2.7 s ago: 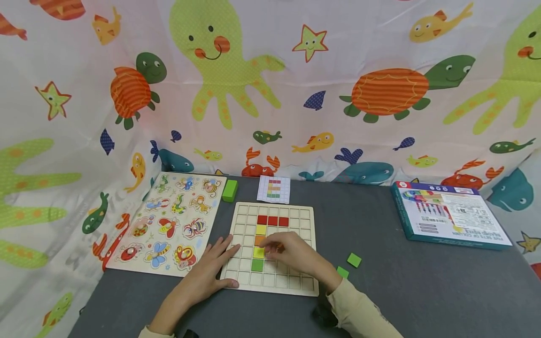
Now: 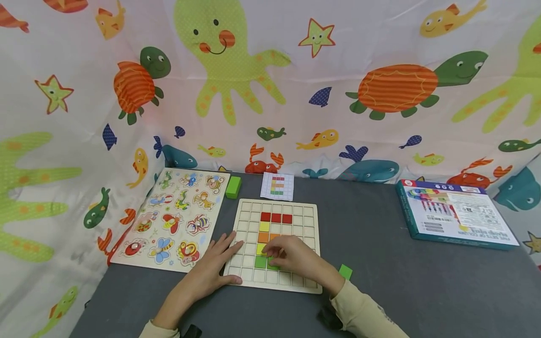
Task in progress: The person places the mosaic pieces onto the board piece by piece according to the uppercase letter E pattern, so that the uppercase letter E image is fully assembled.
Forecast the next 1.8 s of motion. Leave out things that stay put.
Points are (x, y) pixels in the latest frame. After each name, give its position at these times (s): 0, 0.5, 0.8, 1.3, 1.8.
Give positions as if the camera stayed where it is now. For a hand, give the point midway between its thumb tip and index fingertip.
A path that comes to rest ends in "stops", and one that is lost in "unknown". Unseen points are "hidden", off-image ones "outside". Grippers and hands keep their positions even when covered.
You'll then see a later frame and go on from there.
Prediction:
green square mosaic tile: (345, 271) (345, 271) (345, 271) (345, 272) (320, 270)
right hand: (268, 258) (278, 253) (323, 250) (340, 265) (319, 260)

